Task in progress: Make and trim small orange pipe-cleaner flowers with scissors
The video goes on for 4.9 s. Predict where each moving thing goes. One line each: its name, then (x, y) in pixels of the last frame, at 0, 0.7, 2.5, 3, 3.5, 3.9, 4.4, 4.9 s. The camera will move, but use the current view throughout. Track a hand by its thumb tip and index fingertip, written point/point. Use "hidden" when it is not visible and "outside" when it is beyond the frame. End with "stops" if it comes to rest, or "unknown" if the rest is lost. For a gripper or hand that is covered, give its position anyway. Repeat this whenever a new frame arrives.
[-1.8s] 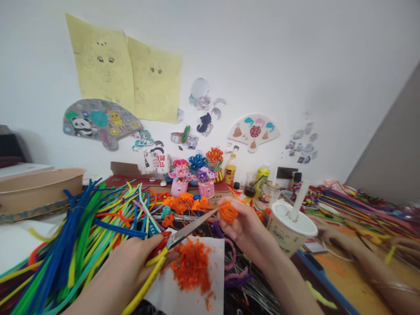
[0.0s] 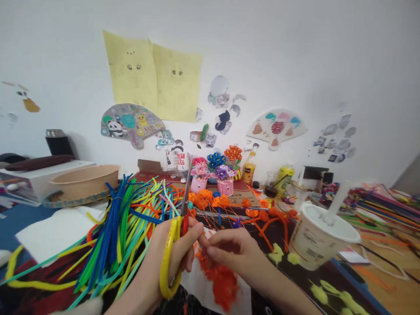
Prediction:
scissors with yellow and red handles: (182, 219) (164, 204) hidden hidden (201, 241) (201, 242) (209, 245) (216, 248)
orange pipe-cleaner flower on a thin stem: (225, 286) (238, 281) (207, 226) (204, 236) (208, 285) (209, 290) (210, 278) (216, 284)
left hand: (206, 222)/(205, 246) (188, 210)/(188, 228) unknown
right hand: (207, 251)/(203, 257) (213, 242)/(210, 262) (236, 219)/(231, 220) (230, 224)/(226, 226) (221, 233)/(219, 233) (229, 232)/(231, 231) (218, 233)/(219, 236) (222, 239)/(221, 243)

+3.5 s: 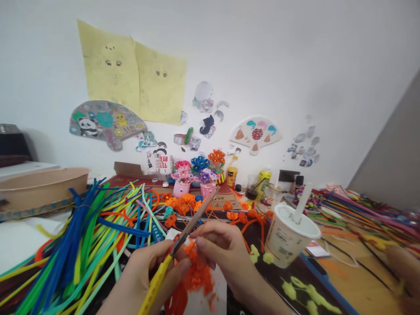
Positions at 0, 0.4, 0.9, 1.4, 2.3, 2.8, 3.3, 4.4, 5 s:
scissors with yellow and red handles: (175, 251) (174, 252) (183, 255) (191, 257) (186, 251) stops
orange pipe-cleaner flower on a thin stem: (177, 300) (178, 306) (181, 292) (186, 297) (197, 261) (199, 260) (204, 259) (199, 263) (200, 263)
left hand: (193, 258)/(181, 274) (197, 266)/(182, 284) unknown
right hand: (195, 240)/(194, 240) (204, 238)/(206, 238) (193, 240)/(194, 243) (197, 246)/(196, 251) (211, 241)/(206, 258) (212, 240)/(210, 257) (216, 241)/(215, 257) (214, 233)/(209, 245) (210, 235)/(204, 249)

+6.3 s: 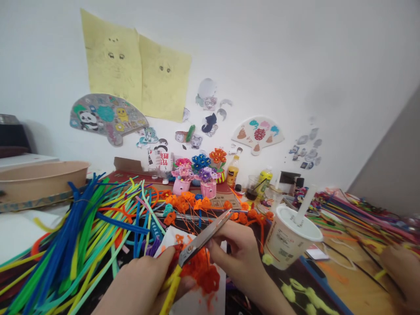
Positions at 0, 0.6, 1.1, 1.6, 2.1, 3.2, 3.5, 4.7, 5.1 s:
scissors with yellow and red handles: (187, 252) (184, 247) (187, 250) (189, 253) (190, 255) (190, 255) (190, 255) (190, 260) (189, 259)
orange pipe-cleaner flower on a thin stem: (209, 279) (210, 272) (204, 282) (205, 292) (206, 295) (208, 294) (210, 294) (208, 291) (211, 298)
left hand: (178, 272)/(179, 273) (179, 268)/(178, 272) (183, 276)/(179, 274) (182, 281)/(178, 279) (186, 276)/(180, 279) (187, 274)/(185, 277) (186, 274)/(185, 276) (190, 274)/(189, 276) (189, 274)/(186, 270)
right hand: (212, 240)/(206, 254) (210, 237)/(208, 248) (208, 245)/(209, 255) (211, 250)/(206, 255) (211, 252)/(204, 259) (211, 252)/(214, 263) (211, 250)/(214, 260) (210, 253)/(210, 264) (207, 254)/(210, 266)

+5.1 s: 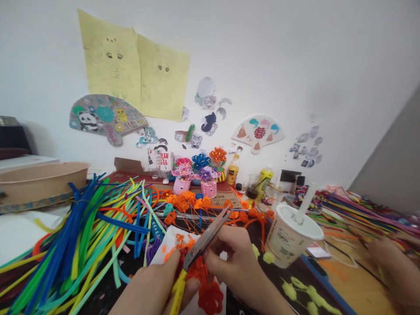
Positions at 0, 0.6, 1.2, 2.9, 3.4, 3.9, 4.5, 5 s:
scissors with yellow and red handles: (190, 258) (190, 254) (190, 255) hidden (189, 253) (173, 234) (164, 227) (182, 219)
orange pipe-cleaner flower on a thin stem: (211, 297) (209, 295) (210, 296) (214, 294) (215, 294) (233, 305) (244, 309) (241, 310)
right hand: (207, 253)/(210, 265) (209, 254)/(203, 259) (208, 252)/(208, 264) (209, 256)/(209, 263) (209, 254)/(215, 264) (209, 250)/(216, 261) (209, 256)/(215, 265) (206, 268)/(210, 273)

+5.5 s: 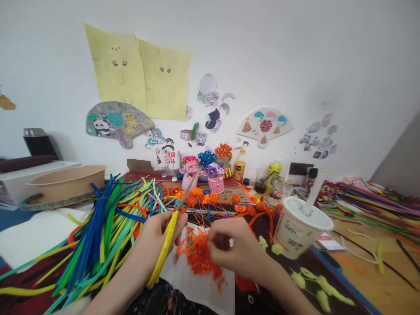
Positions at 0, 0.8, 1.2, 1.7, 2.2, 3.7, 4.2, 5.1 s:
scissors with yellow and red handles: (178, 210) (168, 209) (156, 202) (156, 201) (144, 196) (151, 204) (146, 201) (176, 219)
orange pipe-cleaner flower on a thin stem: (246, 284) (200, 273) (172, 266) (179, 276) (205, 293) (222, 244) (230, 255) (245, 195)
left hand: (193, 220)/(181, 235) (189, 212)/(181, 232) (180, 211)/(168, 236) (182, 213)/(173, 237) (173, 208)/(168, 227) (176, 210)/(178, 232) (175, 211)/(176, 224) (189, 225)/(193, 253)
right hand: (215, 251)/(219, 257) (207, 229)/(210, 250) (209, 225)/(204, 221) (209, 225)/(200, 212) (199, 272)/(196, 277) (202, 237)/(196, 238) (209, 230)/(202, 227) (231, 201)/(229, 202)

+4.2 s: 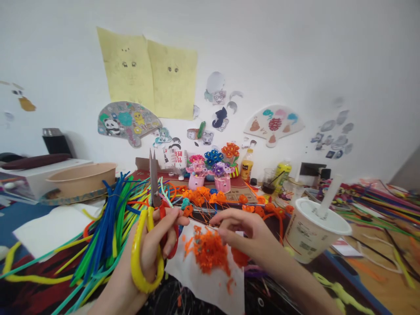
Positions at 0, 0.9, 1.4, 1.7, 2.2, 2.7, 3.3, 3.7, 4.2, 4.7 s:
scissors with yellow and red handles: (156, 199) (184, 217) (197, 224) (198, 226) (200, 233) (175, 236) (181, 235) (179, 213) (191, 215) (195, 220)
orange pipe-cleaner flower on a thin stem: (240, 255) (255, 195) (234, 200) (238, 202) (238, 204) (218, 233) (215, 234) (223, 221) (221, 223) (215, 236)
left hand: (184, 209)/(185, 222) (198, 224)/(202, 251) (218, 231)/(210, 249) (223, 239)/(208, 259) (219, 237)/(212, 252) (209, 238)/(200, 236) (210, 231)/(200, 241) (202, 222)/(191, 236) (207, 232)/(193, 240) (213, 232)/(203, 236)
right hand: (218, 229)/(211, 226) (240, 201)/(238, 201) (227, 211)/(225, 209) (227, 213)/(227, 209) (231, 215)/(233, 218) (214, 247)/(231, 265) (213, 251)/(232, 263) (223, 236)/(238, 243) (221, 238)/(234, 240) (217, 255)/(227, 255)

